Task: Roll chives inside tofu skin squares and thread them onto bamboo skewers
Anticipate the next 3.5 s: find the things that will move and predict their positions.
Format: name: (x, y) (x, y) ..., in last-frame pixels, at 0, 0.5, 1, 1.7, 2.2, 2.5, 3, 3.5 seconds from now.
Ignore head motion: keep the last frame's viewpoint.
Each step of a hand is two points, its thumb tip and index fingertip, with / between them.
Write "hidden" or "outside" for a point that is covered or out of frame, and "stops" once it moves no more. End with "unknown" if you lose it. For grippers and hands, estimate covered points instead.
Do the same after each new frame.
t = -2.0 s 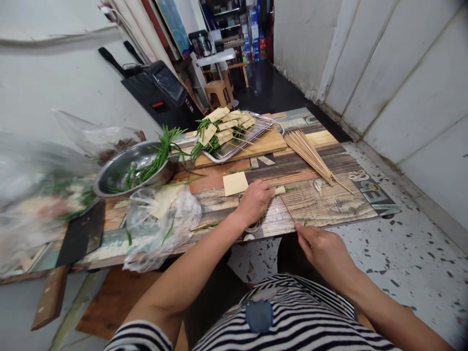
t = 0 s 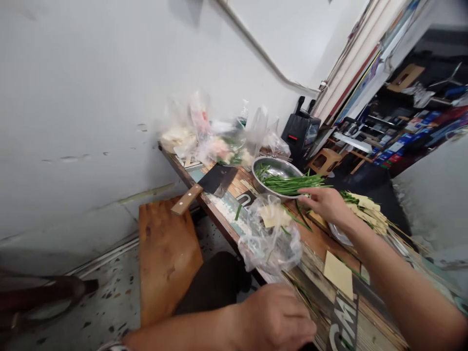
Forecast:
left hand: (314, 341)/(310, 334) (279, 247)/(284, 250) (283, 171)/(284, 173) (281, 172)/(281, 170) (274, 173)/(275, 176) (277, 173)/(278, 177) (289, 171)/(289, 174) (296, 172)/(298, 174)
right hand: (301, 200)/(298, 196) (289, 184)/(291, 186) (290, 174)/(292, 179) (292, 180)/(292, 180) unknown

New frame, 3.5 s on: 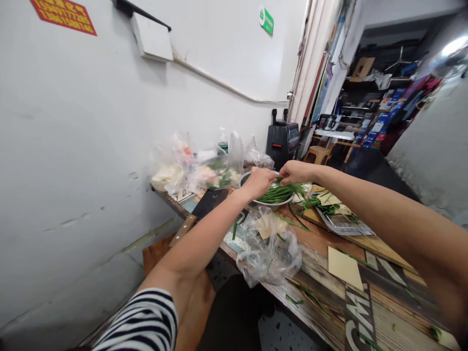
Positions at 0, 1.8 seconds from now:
small bunch of chives: (287, 187) (375, 252)
left hand: (274, 180)/(278, 180) (400, 218)/(396, 230)
right hand: (282, 184)/(286, 185) (389, 229)/(405, 243)

